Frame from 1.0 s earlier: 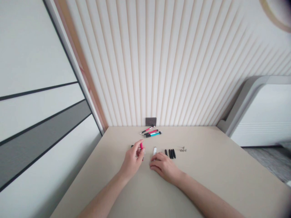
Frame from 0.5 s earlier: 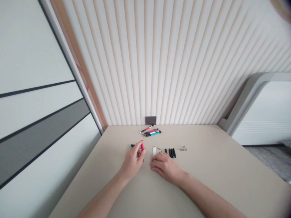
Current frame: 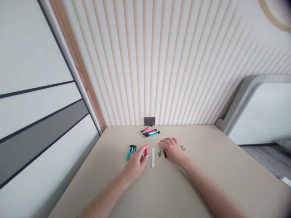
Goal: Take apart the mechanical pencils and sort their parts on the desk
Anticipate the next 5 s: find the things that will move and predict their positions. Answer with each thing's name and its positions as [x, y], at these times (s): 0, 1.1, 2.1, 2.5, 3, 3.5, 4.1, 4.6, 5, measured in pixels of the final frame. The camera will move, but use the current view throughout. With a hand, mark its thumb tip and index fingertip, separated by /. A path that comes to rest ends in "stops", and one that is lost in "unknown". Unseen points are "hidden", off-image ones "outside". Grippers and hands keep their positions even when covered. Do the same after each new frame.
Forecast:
right hand: [165, 147]/[159, 145] [165, 149]/[160, 149] [165, 152]/[163, 153] [165, 153]/[164, 154] [165, 153]/[164, 156] [165, 153]/[164, 156] [163, 156]/[160, 152] [165, 155]/[162, 154] [164, 154]/[162, 155]

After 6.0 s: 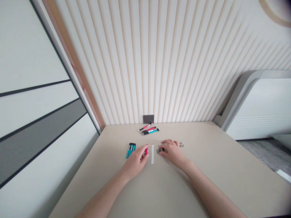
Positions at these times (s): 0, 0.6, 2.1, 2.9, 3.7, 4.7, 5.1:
pink pencil barrel: [146, 151] [147, 152] [148, 154] [133, 145] [122, 148] [125, 151] [126, 144]
left hand: [148, 154]/[151, 146] [148, 155]/[151, 147] [146, 150]/[145, 143] [131, 138]/[131, 134] [125, 138]/[125, 137] [128, 142]/[128, 141] [128, 142]/[129, 141]
right hand: [161, 151]/[159, 149] [158, 152]/[157, 151] [152, 162]/[150, 161] [154, 157]/[151, 157] [155, 159]/[151, 157] [155, 160]/[152, 161] [155, 160]/[152, 161]

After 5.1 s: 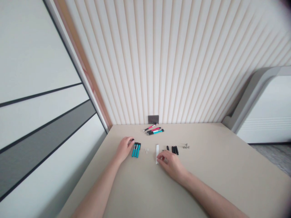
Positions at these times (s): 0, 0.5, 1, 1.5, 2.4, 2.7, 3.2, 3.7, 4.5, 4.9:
pink pencil barrel: [132, 143] [132, 151] hidden hidden hidden [133, 147] stops
teal mechanical pencil: [156, 132] [156, 132] [156, 132] [156, 132] [156, 135] [160, 150] stops
left hand: [134, 141]/[135, 140] [133, 143]/[135, 143] [134, 144]/[135, 142] [133, 143]/[134, 142] [137, 143]/[139, 138] [150, 153]/[151, 149] [148, 151]/[150, 148] [148, 151]/[149, 149] [150, 153]/[150, 152] [148, 152]/[148, 155]
right hand: [160, 159]/[157, 160] [154, 151]/[151, 152] [152, 153]/[148, 150] [163, 135]/[159, 133] [164, 137]/[162, 137] [170, 151]/[166, 150] [172, 146]/[167, 149] [172, 146]/[169, 151] [173, 149]/[169, 149] [174, 150]/[169, 149]

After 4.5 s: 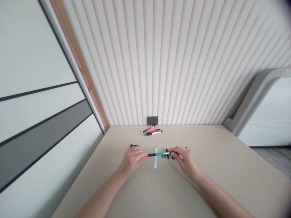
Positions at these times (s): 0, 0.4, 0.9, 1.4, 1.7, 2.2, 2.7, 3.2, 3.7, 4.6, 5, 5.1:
teal mechanical pencil: [159, 154] [158, 154] [159, 153] [160, 152] [155, 167] [154, 178] [158, 175] [158, 175] [158, 175] [159, 178] [159, 167] [159, 164]
silver cone pencil tip: hidden hidden hidden [143, 150] [141, 147] [152, 160] [158, 170] [157, 169] [163, 164] [189, 146] stops
left hand: [147, 157]/[148, 156] [145, 156]/[145, 159] [145, 155]/[146, 155] [141, 151]/[141, 157] [140, 149]/[142, 147] [152, 162]/[151, 162] [159, 173]/[156, 172] [162, 175]/[155, 174] [160, 173]/[162, 167] [157, 181]/[155, 179] [155, 168]/[156, 168] [155, 165]/[155, 165]
right hand: [172, 153]/[168, 153] [173, 154]/[168, 153] [173, 153]/[169, 152] [173, 152]/[169, 152] [167, 162]/[163, 163] [166, 176]/[161, 176] [162, 172]/[159, 172] [162, 175]/[156, 172] [166, 168]/[164, 168] [190, 148]/[188, 146] [192, 147]/[187, 142] [193, 143]/[189, 139]

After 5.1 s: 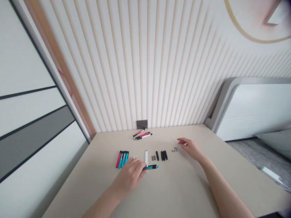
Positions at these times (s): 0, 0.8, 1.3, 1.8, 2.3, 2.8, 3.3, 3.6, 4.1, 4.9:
teal mechanical pencil: [150, 167] [150, 161] [151, 163] [151, 162] [153, 161] [152, 160] [152, 164] [153, 165] [155, 164] [159, 162]
left hand: [146, 170]/[146, 170] [141, 164]/[142, 162] [142, 165]/[143, 164] [142, 164]/[141, 165] [143, 164]/[142, 164] [141, 163]/[142, 161] [141, 164]/[143, 162] stops
right hand: [181, 144]/[177, 140] [161, 159]/[159, 163] [158, 163]/[155, 166] [158, 163]/[157, 166] [159, 163]/[158, 163] [160, 158]/[160, 165] [158, 165]/[156, 167] [157, 166]/[156, 168] [157, 166]/[154, 165] [159, 163]/[153, 161]

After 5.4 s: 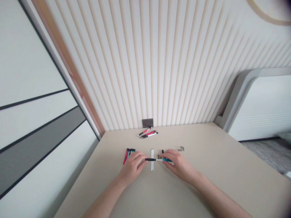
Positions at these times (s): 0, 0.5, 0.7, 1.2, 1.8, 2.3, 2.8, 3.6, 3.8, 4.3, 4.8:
teal mechanical pencil: [166, 160] [175, 168] [172, 176] [173, 176] [174, 177] [174, 177] [166, 174] [171, 165] stops
black pencil grip: [151, 159] [147, 158] [148, 159] [155, 164] [175, 152] stops
left hand: [146, 161]/[149, 160] [143, 160]/[146, 158] [144, 162]/[147, 160] [153, 168]/[153, 165] [154, 170]/[155, 169] [155, 171]/[156, 173] [155, 171]/[155, 174] [148, 160]/[150, 161] [149, 159]/[152, 160] [157, 152]/[158, 155] [151, 159]/[153, 163]
right hand: [164, 161]/[160, 159] [173, 168]/[170, 170] [171, 177]/[167, 179] [163, 171]/[158, 165] [177, 156]/[175, 153] [177, 158]/[174, 154] [168, 172]/[167, 169] [171, 165]/[169, 169] [172, 165]/[170, 168] [174, 165]/[172, 169] [174, 166]/[172, 170]

